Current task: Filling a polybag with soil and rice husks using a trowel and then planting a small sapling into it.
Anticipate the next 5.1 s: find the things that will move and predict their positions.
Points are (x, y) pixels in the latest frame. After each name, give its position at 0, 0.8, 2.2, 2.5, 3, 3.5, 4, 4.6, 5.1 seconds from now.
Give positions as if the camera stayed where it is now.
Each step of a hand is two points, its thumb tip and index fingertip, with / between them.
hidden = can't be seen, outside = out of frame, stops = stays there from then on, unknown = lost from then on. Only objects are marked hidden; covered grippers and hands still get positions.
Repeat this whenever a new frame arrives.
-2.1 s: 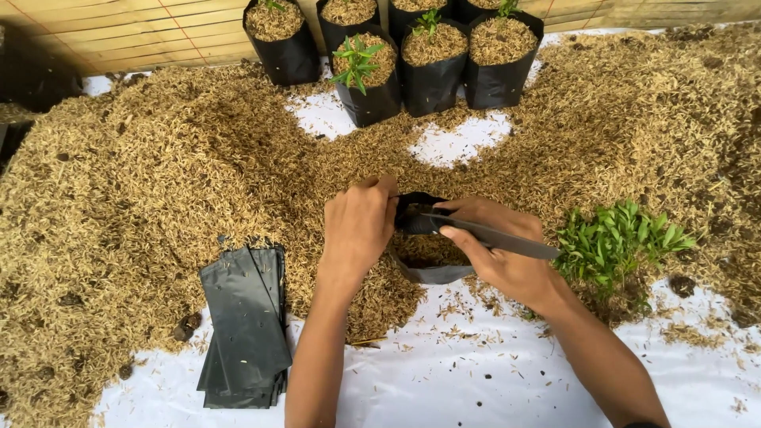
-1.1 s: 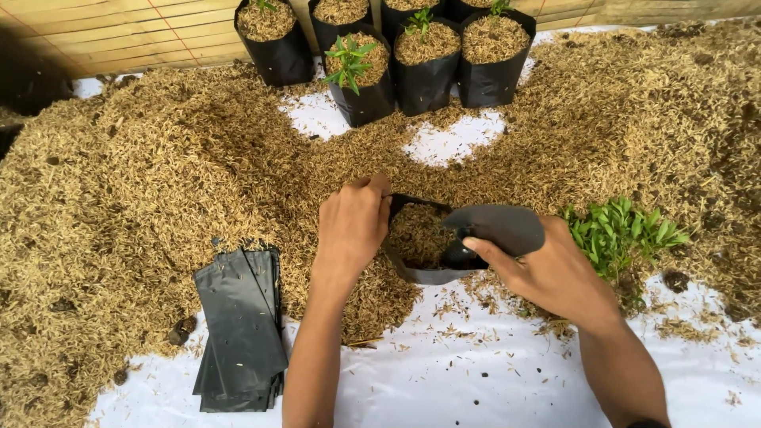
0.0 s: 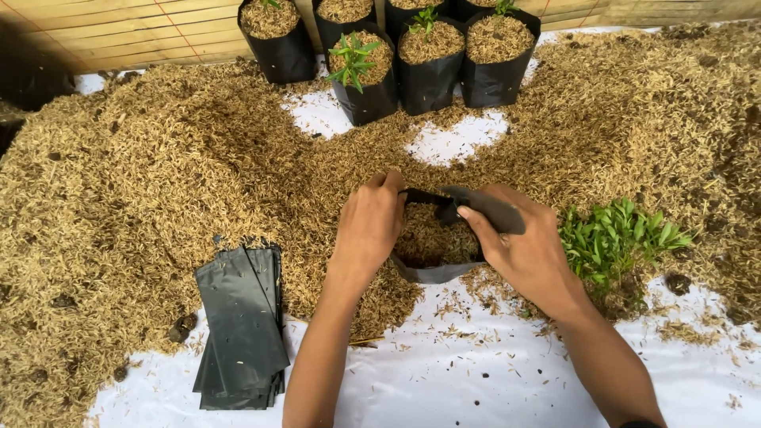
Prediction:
black hand trowel: (476, 208) (454, 220) (480, 226) (484, 239) (501, 220) (437, 184) (451, 123) (429, 140) (458, 143)
left hand: (396, 196)/(398, 194) (400, 194)/(400, 195) (395, 195)/(397, 196) (394, 195)/(396, 196) (398, 205)/(394, 199) (393, 214)/(392, 208) (387, 222)/(392, 216) (390, 222)/(388, 217) (390, 212)/(388, 207)
right hand: (467, 209)/(461, 212) (440, 220)/(434, 220) (473, 241)/(459, 212) (477, 249)/(466, 227) (496, 231)/(490, 211) (439, 222)/(440, 193) (475, 127)/(460, 108) (452, 137)/(434, 132) (479, 147)/(467, 139)

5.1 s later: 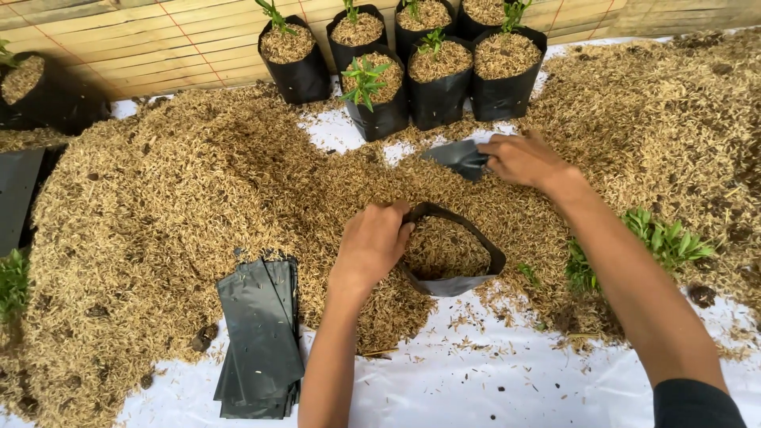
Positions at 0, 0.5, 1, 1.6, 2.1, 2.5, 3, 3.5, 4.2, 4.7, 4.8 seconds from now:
black hand trowel: (471, 158) (469, 156) (505, 168) (516, 198) (540, 189) (481, 233) (517, 220) (482, 218) (487, 245) (534, 217) (511, 214)
left hand: (404, 228)/(402, 223) (400, 226)/(396, 220) (397, 220)/(396, 214) (399, 213)/(398, 206) (406, 218)/(408, 214) (403, 216)/(407, 214) (405, 222)/(408, 217) stops
right hand: (491, 162)/(480, 154) (484, 164)/(476, 156) (530, 177)/(518, 164) (541, 200)/(552, 181) (488, 208)/(489, 189) (472, 249)/(454, 232) (499, 231)/(489, 214) (468, 217)/(456, 214) (480, 254)/(468, 239) (510, 222)/(504, 216) (502, 226)/(497, 226)

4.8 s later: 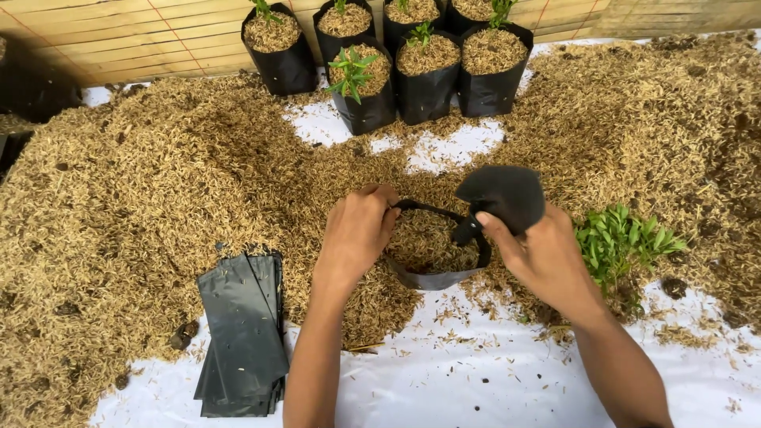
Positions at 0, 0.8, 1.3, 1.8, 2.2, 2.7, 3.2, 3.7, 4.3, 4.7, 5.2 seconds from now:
black hand trowel: (493, 203) (459, 214) (466, 224) (496, 209) (480, 234) (495, 218) (427, 228) (552, 141) (494, 156) (473, 161) (502, 158)
open black polybag: (435, 246) (428, 250) (429, 250) (432, 246) (431, 248) (434, 244) (418, 250) (434, 243) stops
left hand: (391, 213)/(393, 206) (389, 213)/(391, 208) (389, 212)/(391, 210) (390, 213)/(391, 210) (390, 212)/(390, 210) (390, 213)/(389, 212) (385, 217)/(389, 207) (378, 216)/(385, 211) (382, 218)/(388, 207) (389, 208)/(396, 201) (384, 195)/(392, 194)
right hand: (485, 216)/(480, 215) (440, 213)/(438, 212) (453, 230)/(442, 224) (480, 215)/(467, 209) (481, 243)/(474, 229) (487, 227)/(479, 218) (429, 242)/(424, 224) (574, 142)/(570, 127) (510, 152)/(498, 144) (480, 158)/(461, 145) (522, 157)/(496, 143)

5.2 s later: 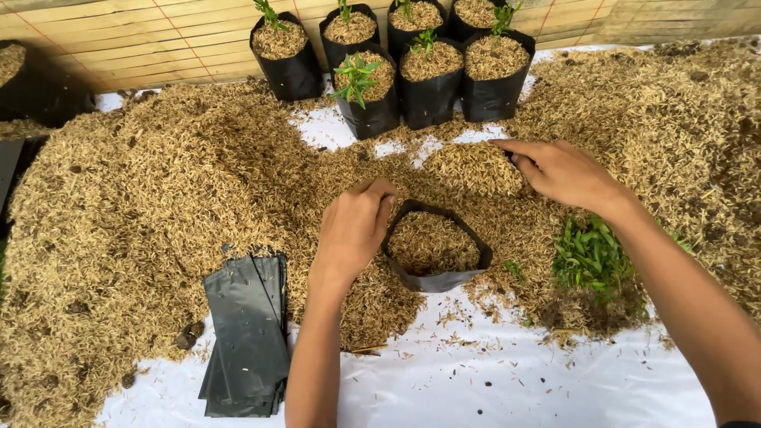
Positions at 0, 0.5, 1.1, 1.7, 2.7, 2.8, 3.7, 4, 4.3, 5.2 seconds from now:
black hand trowel: (505, 163) (501, 198) (502, 200) (521, 196) (473, 201) (476, 200) (490, 218) (496, 214) (470, 214) (467, 191)
left hand: (389, 198)/(397, 198) (374, 196)/(378, 197) (378, 196)/(379, 200) (379, 198)/(381, 197) (391, 213)/(407, 210) (392, 212)/(407, 207) (386, 217)/(409, 209) (385, 218)/(407, 209) (392, 217)/(409, 207) (386, 216)/(397, 203)
right hand: (526, 162)/(500, 148) (520, 190)/(485, 172) (524, 193)/(488, 170) (555, 193)/(512, 154) (463, 211)/(459, 192) (459, 221)/(459, 195) (485, 237)/(470, 218) (488, 224)/(468, 212) (465, 216)/(451, 208) (458, 200)/(452, 197)

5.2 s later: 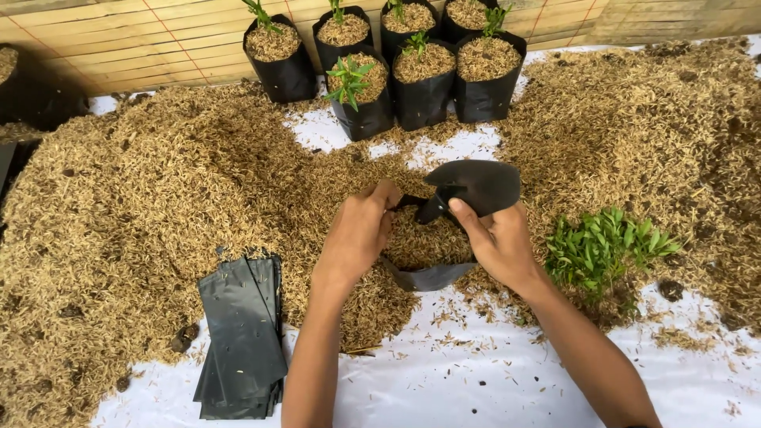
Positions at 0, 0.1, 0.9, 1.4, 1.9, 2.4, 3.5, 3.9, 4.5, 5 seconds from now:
black hand trowel: (464, 190) (468, 197) (469, 230) (467, 218) (483, 212) (472, 203) (491, 155) (429, 166) (438, 151) (415, 173)
left hand: (384, 216)/(395, 203) (383, 215)/(389, 198) (380, 212)/(391, 197) (383, 214)/(393, 199) (383, 216)/(393, 200) (383, 215)/(394, 198) (386, 222)/(387, 210) (351, 199)/(356, 194) (362, 198)/(369, 193) (371, 183)/(382, 168)
right hand: (456, 199)/(450, 197) (455, 204)/(447, 199) (468, 236)/(453, 231) (460, 219)/(451, 221) (480, 216)/(467, 204) (463, 209)/(452, 205) (506, 169)/(505, 152) (446, 173)/(434, 160) (451, 155)/(449, 145) (424, 179)/(422, 171)

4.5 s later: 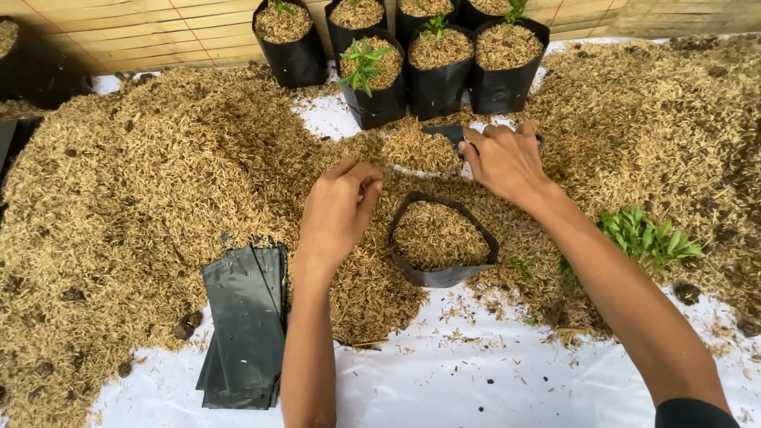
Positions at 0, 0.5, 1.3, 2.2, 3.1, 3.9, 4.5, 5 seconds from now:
black hand trowel: (453, 139) (428, 161) (440, 161) (497, 183) (535, 183) (533, 138) (511, 179) (493, 205)
left hand: (374, 186)/(381, 181) (383, 171)/(395, 155) (374, 167)/(380, 158) (371, 195)/(384, 185) (384, 202)/(394, 189) (409, 211)/(410, 198) (404, 207)/(410, 202) (400, 206)/(406, 200)
right hand: (467, 144)/(464, 133) (438, 168)/(436, 159) (451, 170)/(449, 159) (508, 194)/(509, 173) (547, 190)/(557, 151) (518, 172)/(513, 148) (470, 193)/(469, 176) (448, 204)/(444, 202)

